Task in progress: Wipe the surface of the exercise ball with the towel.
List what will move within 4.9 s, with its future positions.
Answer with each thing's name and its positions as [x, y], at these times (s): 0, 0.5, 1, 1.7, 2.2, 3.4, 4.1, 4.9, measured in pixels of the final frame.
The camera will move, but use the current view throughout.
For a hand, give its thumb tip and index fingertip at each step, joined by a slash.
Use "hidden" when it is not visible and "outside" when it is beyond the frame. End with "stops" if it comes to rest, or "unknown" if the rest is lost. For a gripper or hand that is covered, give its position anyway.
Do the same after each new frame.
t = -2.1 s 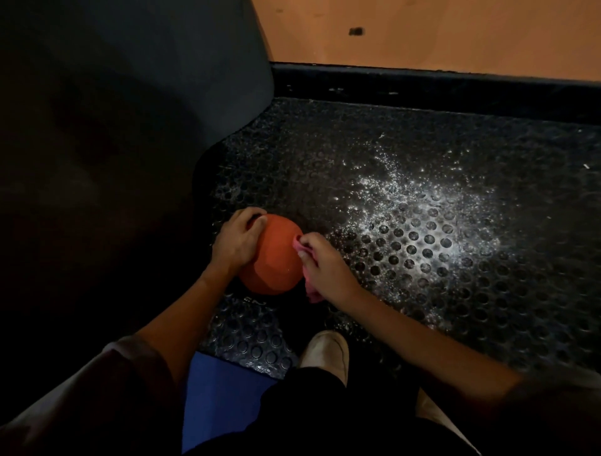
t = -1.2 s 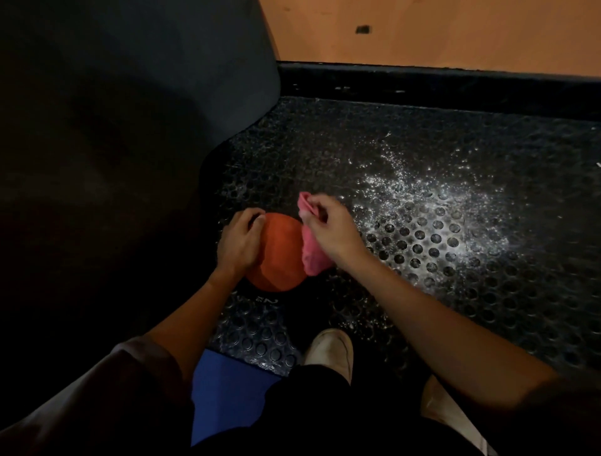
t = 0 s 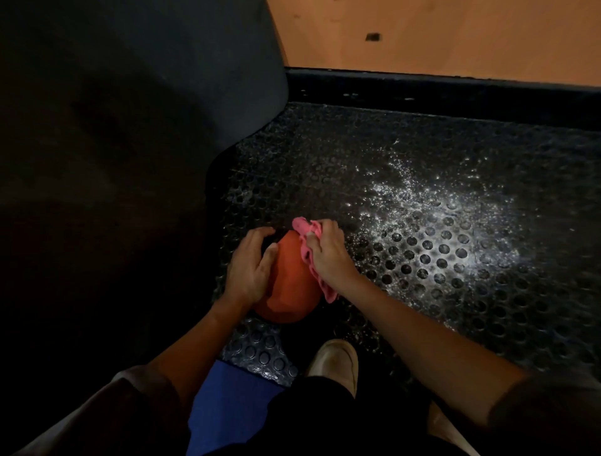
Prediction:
orange and black 2 kg exercise ball: [282, 277] [270, 281] [269, 282] [297, 270] [343, 252] [341, 241] [338, 244] [334, 252]
pink towel: [312, 254] [315, 285] [285, 250] [330, 259] [385, 237] [379, 230] [339, 246] [379, 245]
left hand: [276, 243]/[274, 233] [246, 250]/[251, 239] [263, 234]/[261, 232] [303, 225]/[296, 221] [355, 209]/[360, 203] [312, 203]/[316, 205] [302, 209]/[307, 213] [313, 215]/[318, 209]
right hand: [309, 231]/[313, 230] [308, 289]/[319, 277] [281, 258]/[285, 238] [326, 244]/[325, 244] [376, 221]/[380, 217] [379, 237]/[382, 230] [351, 269]/[345, 243] [380, 238]/[374, 230]

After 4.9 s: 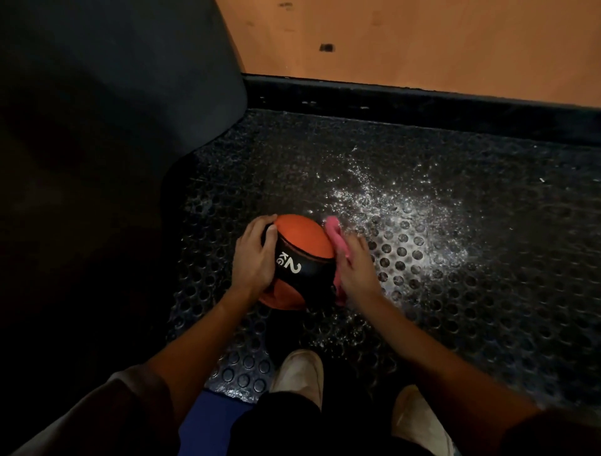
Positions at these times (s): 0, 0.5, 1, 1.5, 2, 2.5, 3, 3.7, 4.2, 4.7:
orange and black 2 kg exercise ball: [294, 261] [292, 262] [286, 249] [287, 248] [286, 245] [271, 246] [266, 247] [272, 239] [273, 236] [296, 233]
pink towel: [338, 252] [327, 239] [328, 243] [301, 224] [316, 235] [300, 221] [303, 264] [315, 226] [318, 265] [341, 236]
left hand: [270, 226]/[276, 219] [268, 228]/[275, 220] [266, 209]/[259, 196] [275, 209]/[282, 204] [264, 210]/[275, 205] [246, 204]/[244, 209] [239, 204]/[240, 211] [236, 212]/[231, 205] [238, 199]/[237, 204] [291, 197]/[288, 193]
right hand: [338, 245]/[333, 238] [327, 233]/[322, 225] [325, 230]/[322, 224] [306, 226]/[301, 211] [316, 233]/[315, 219] [297, 194]/[296, 191] [307, 246]/[308, 249] [313, 205]/[316, 198] [312, 244]/[318, 242] [342, 219]/[340, 210]

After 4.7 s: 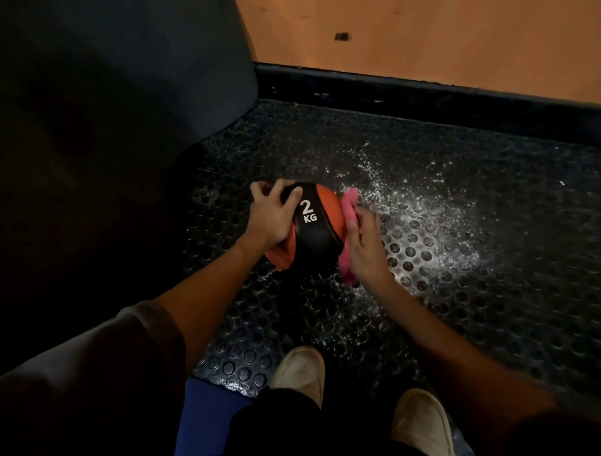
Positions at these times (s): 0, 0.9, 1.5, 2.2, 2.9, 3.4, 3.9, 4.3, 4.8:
orange and black 2 kg exercise ball: [303, 228] [317, 224] [338, 225] [348, 222] [349, 216] [348, 213] [338, 214] [330, 219] [333, 224]
pink towel: [349, 233] [365, 274] [356, 192] [386, 238] [378, 214] [363, 218] [382, 232] [356, 210] [367, 223]
left hand: [300, 191]/[297, 186] [300, 183]/[287, 186] [321, 184]/[326, 180] [332, 180]/[325, 178] [348, 173]/[342, 174] [336, 171]/[326, 174] [313, 176]/[311, 174] [321, 181]/[325, 175] [317, 190]/[320, 180]
right hand: [352, 216]/[350, 206] [366, 247]/[366, 247] [358, 188]/[356, 176] [391, 216]/[390, 210] [382, 207]/[383, 198] [363, 220]/[367, 209] [387, 221]/[389, 216] [356, 214]/[358, 198] [366, 196]/[364, 188]

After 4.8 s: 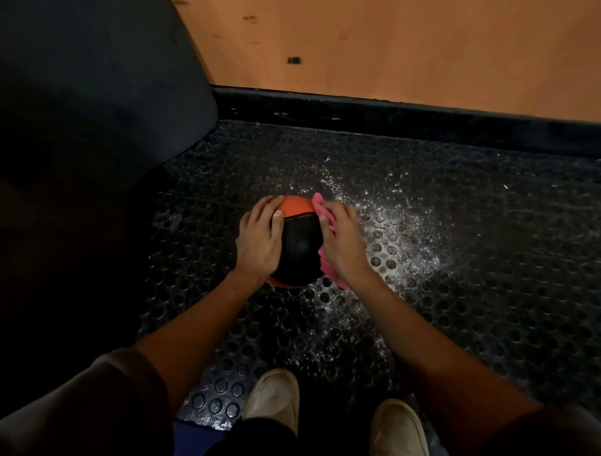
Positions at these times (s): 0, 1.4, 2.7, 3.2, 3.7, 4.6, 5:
orange and black 2 kg exercise ball: [294, 242] [313, 289] [258, 290] [246, 297] [243, 292] [248, 271] [246, 270]
pink towel: [327, 239] [335, 259] [312, 297] [259, 260] [295, 293] [272, 253] [260, 259]
left hand: [275, 210]/[280, 199] [288, 255]/[289, 244] [233, 256]/[234, 246] [221, 257]/[225, 258] [211, 247]/[216, 257] [239, 221]/[248, 219] [233, 219]/[242, 217]
right hand: [323, 213]/[322, 204] [320, 232]/[312, 226] [303, 271]/[296, 267] [246, 240]/[239, 241] [284, 257]/[282, 264] [268, 244]/[261, 231] [255, 253]/[248, 241]

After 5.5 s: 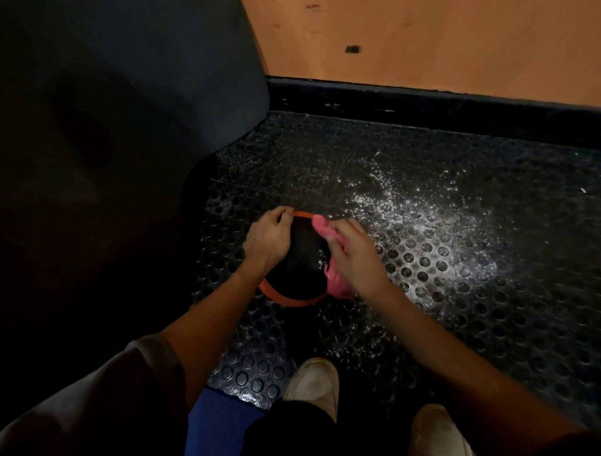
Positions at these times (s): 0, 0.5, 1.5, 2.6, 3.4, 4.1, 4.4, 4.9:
orange and black 2 kg exercise ball: [299, 260] [297, 259] [301, 258] [307, 257] [308, 263] [308, 259] [311, 265] [312, 265]
pink towel: [333, 258] [343, 269] [325, 234] [325, 237] [325, 234] [320, 249] [339, 259] [342, 260]
left hand: [285, 210]/[290, 207] [273, 211]/[279, 213] [278, 210]/[288, 211] [286, 210]/[290, 213] [296, 221]/[300, 211] [298, 212]/[303, 206] [304, 225]/[308, 213] [304, 223]/[307, 214]
right hand: [328, 234]/[321, 228] [341, 248]/[337, 245] [327, 235]/[321, 217] [323, 220]/[325, 221] [316, 209]/[312, 196] [318, 248]/[316, 225] [339, 219]/[335, 209] [344, 221]/[340, 217]

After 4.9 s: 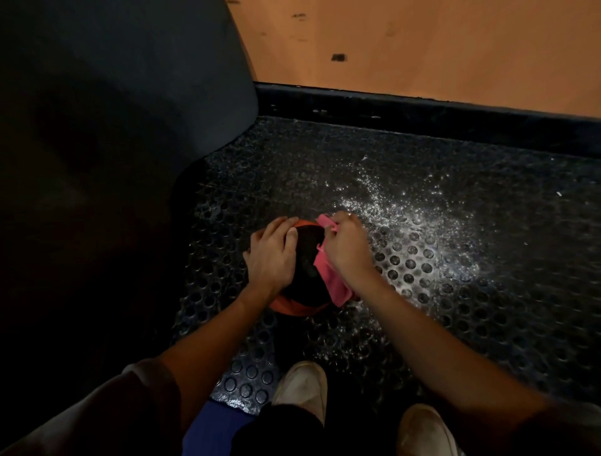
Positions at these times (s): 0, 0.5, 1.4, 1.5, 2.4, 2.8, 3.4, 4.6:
orange and black 2 kg exercise ball: [300, 268] [286, 266] [295, 268] [296, 268] [285, 275] [283, 279] [288, 268] [287, 265]
pink towel: [330, 263] [329, 261] [318, 250] [331, 254] [300, 236] [315, 255] [319, 246] [330, 264]
left hand: [292, 227]/[295, 218] [258, 227]/[264, 231] [282, 221]/[283, 227] [279, 223]/[280, 229] [256, 233]/[262, 231] [253, 243]/[258, 236] [252, 235]/[254, 229] [264, 223]/[268, 218]
right hand: [331, 224]/[328, 221] [328, 236]/[326, 232] [308, 230]/[301, 217] [325, 223]/[320, 210] [295, 229]/[290, 218] [307, 234]/[307, 234] [313, 224]/[309, 217] [327, 229]/[324, 226]

